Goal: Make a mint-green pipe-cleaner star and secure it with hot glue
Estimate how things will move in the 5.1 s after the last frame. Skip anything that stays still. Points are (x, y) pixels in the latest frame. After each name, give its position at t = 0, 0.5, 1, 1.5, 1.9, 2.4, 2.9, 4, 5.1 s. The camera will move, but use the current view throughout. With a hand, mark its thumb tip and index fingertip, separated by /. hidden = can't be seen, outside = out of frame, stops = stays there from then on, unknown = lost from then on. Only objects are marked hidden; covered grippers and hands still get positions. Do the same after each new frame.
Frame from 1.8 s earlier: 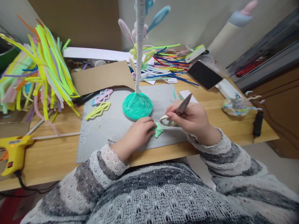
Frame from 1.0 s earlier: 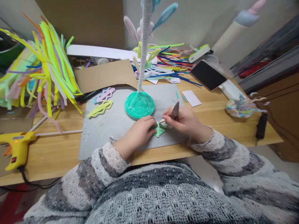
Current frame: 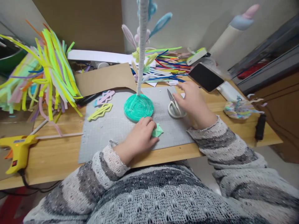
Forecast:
mint-green pipe-cleaner star: (158, 131) (153, 127) (150, 128) (149, 126) (148, 121) (149, 121) (151, 120) (152, 117) (150, 119)
left hand: (158, 139)/(156, 130) (155, 132)/(153, 124) (152, 135)/(144, 125) (151, 132)/(145, 125) (152, 121)/(148, 125) (153, 120)/(149, 123) (153, 120)/(149, 120) (151, 116)/(147, 116) (152, 121)/(149, 125)
right hand: (171, 97)/(171, 93) (154, 130)/(157, 127) (158, 111)/(157, 110) (150, 130)/(151, 124) (152, 119)/(153, 121) (154, 120)/(153, 122) (152, 119)/(152, 121) (154, 118)/(154, 119) (154, 120)/(153, 114)

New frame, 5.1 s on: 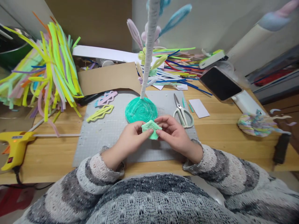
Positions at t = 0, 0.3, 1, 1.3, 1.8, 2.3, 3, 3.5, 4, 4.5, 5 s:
mint-green pipe-cleaner star: (152, 128) (152, 129) (152, 125) (152, 122) (154, 122) (152, 120) (140, 116) (137, 115) (132, 108) (152, 122) (155, 125)
left hand: (154, 130)/(151, 134) (154, 131)/(149, 136) (145, 120)/(144, 118) (151, 126)/(146, 127) (154, 129)/(148, 128) (155, 130)/(151, 123) (135, 110)/(132, 104) (140, 120)/(134, 113) (135, 110)/(128, 102) (155, 128)/(153, 114) (156, 130)/(154, 127)
right hand: (156, 131)/(155, 123) (153, 132)/(153, 126) (158, 125)/(160, 117) (163, 119)/(157, 116) (155, 127)/(151, 126) (154, 128)/(151, 124) (159, 118)/(161, 110) (157, 121)/(157, 117) (156, 122)/(156, 118) (156, 124)/(154, 121) (157, 131)/(154, 126)

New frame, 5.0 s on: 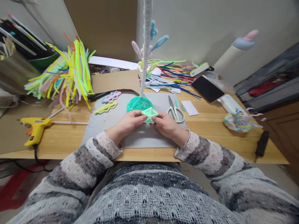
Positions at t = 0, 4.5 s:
mint-green pipe-cleaner star: (150, 114) (145, 125)
right hand: (151, 118)/(149, 117) (145, 133)/(139, 118)

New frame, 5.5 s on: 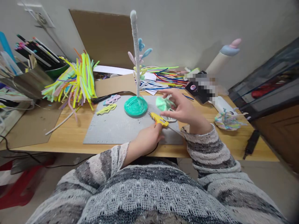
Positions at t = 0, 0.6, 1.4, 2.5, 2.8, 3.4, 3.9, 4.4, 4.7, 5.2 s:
mint-green pipe-cleaner star: hidden (139, 113) (131, 111) stops
yellow hot glue gun: (159, 120) (156, 119) (155, 122) (149, 99) (145, 106) (148, 110) stops
long mint-green pipe cleaner: (164, 103) (175, 104) (186, 105) stops
left hand: (161, 135)/(161, 129) (142, 117)/(140, 117) (133, 113)/(131, 112) (129, 111)/(129, 110) (130, 114)/(131, 112) stops
right hand: (159, 113)/(158, 92) (162, 98)/(155, 94) (156, 131)/(162, 138) (152, 111)/(152, 111) (151, 115)/(147, 120) (153, 118)/(150, 124) (152, 117)/(150, 124) (151, 117)/(152, 125) stops

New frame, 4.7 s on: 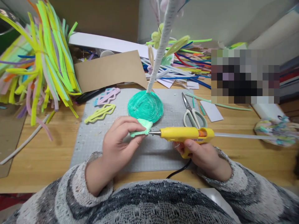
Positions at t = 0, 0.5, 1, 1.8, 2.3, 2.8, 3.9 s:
right hand: (184, 140)/(181, 150) (185, 139)/(182, 150) (185, 143)/(175, 146) (182, 141)/(182, 150) (184, 138)/(182, 149) (186, 136)/(180, 145) (183, 138)/(181, 145)

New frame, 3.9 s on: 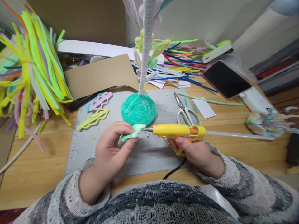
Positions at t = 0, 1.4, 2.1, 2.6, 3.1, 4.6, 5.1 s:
mint-green pipe-cleaner star: (135, 131) (133, 131) (134, 129) (135, 129) (134, 128) (134, 134) (138, 144)
yellow hot glue gun: (180, 133) (181, 131) (182, 131) (181, 131) (180, 131) (163, 157) (163, 157)
long mint-green pipe cleaner: (211, 101) (211, 101) (211, 101) (211, 101) (211, 101) (223, 101) (154, 161)
left hand: (135, 138)/(134, 135) (134, 135)/(131, 133) (132, 129)/(128, 126) (132, 128)/(128, 124) (131, 128)/(128, 124) (137, 136)/(133, 131) (141, 147)/(138, 142)
right hand: (175, 138)/(175, 145) (177, 135)/(170, 143) (178, 134)/(173, 142) (176, 134)/(174, 145) (175, 135)/(168, 142) (191, 89)/(187, 90) (171, 143)/(160, 148)

